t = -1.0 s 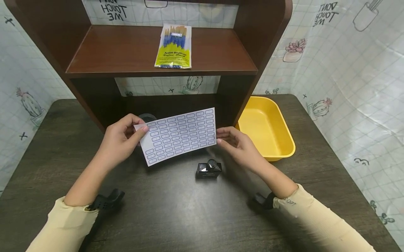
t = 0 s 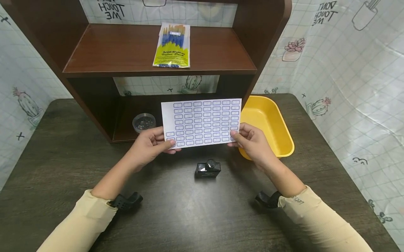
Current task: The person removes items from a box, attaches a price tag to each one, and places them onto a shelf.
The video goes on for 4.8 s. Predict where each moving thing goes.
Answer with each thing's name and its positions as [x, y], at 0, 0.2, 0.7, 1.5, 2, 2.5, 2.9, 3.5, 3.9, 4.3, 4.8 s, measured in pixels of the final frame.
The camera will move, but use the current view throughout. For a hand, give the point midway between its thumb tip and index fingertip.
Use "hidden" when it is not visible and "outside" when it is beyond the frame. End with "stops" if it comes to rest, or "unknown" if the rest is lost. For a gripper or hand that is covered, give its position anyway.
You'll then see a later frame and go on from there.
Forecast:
white sheet of blue-bordered labels: [201, 123] [201, 125] [202, 123] [221, 125] [222, 123] [220, 122] [217, 119] [199, 120] [172, 126] [159, 140] [152, 160]
small price tag sticker: [170, 134] [169, 136] [172, 135] [188, 139] [188, 140] [188, 140] [186, 139] [192, 140] [202, 142] [210, 143] [215, 146]
left hand: [184, 137] [185, 137] [187, 137] [201, 141] [202, 144] [201, 142] [197, 141] [182, 136] [159, 141] [143, 151] [135, 169]
right hand: [236, 132] [235, 133] [245, 119] [202, 140] [201, 140] [201, 140] [199, 141] [206, 143] [215, 146] [224, 147] [229, 151]

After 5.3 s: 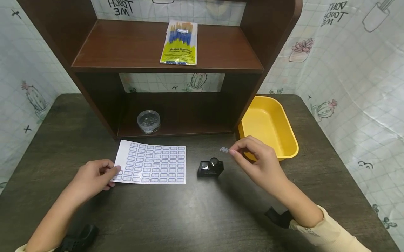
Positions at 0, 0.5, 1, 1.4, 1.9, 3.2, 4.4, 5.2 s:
small price tag sticker: [224, 150] [224, 152] [224, 157] [221, 164] [217, 175] [212, 175] hidden hidden
left hand: [128, 171] [123, 178] [128, 168] [164, 160] [204, 165] [218, 167] [214, 170] [213, 171]
right hand: [238, 155] [239, 157] [237, 161] [235, 168] [230, 178] [222, 179] [229, 174] [219, 169]

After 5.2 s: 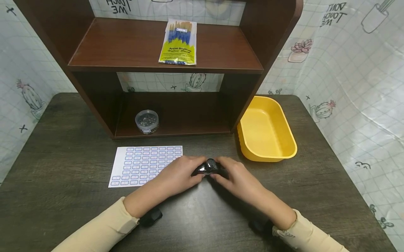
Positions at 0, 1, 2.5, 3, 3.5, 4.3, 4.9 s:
small price tag sticker: hidden hidden hidden hidden [205, 137] [206, 124] [206, 125]
small black action camera: [207, 167] [206, 169] [207, 169] [206, 161] [206, 132] [209, 120] [208, 121]
left hand: [212, 171] [189, 151] [105, 102] stops
right hand: [217, 170] [218, 170] [218, 171] [217, 161] [218, 132] [217, 119] [217, 119]

